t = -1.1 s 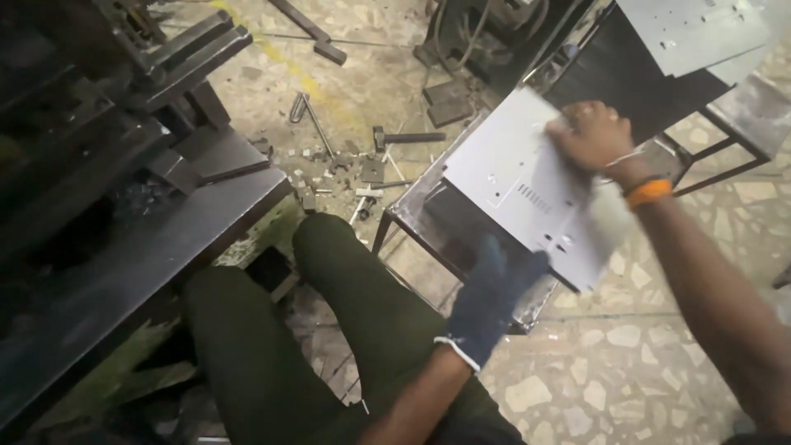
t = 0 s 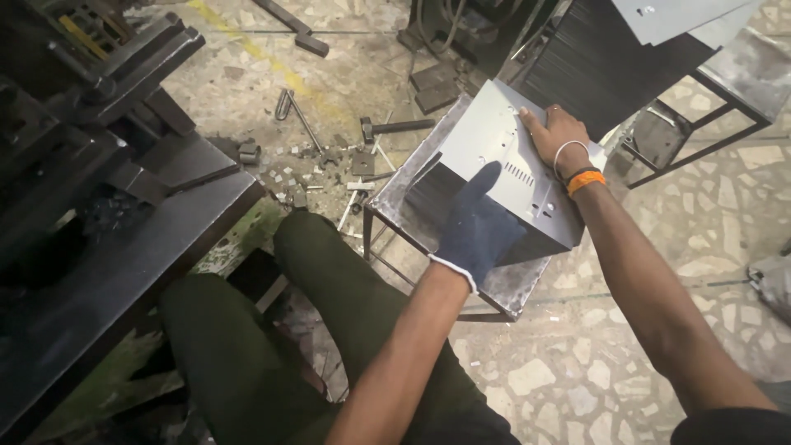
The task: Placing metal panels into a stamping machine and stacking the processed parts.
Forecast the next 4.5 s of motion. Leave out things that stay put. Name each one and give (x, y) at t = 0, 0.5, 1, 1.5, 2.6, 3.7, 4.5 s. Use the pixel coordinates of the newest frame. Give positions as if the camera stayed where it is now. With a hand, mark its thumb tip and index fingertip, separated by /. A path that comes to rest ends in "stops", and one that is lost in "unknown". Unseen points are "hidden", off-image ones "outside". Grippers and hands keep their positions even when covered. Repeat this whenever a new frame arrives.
grey perforated metal panel: (519, 167) (508, 153) stops
left hand: (494, 166)/(516, 164) (392, 218)/(411, 208) (286, 297)/(308, 280) outside outside outside outside
right hand: (522, 111)/(547, 120) (450, 138)/(442, 110) (410, 187)/(387, 171) outside (122, 425)/(142, 410) (44, 232)/(88, 236) (46, 270)/(69, 200)

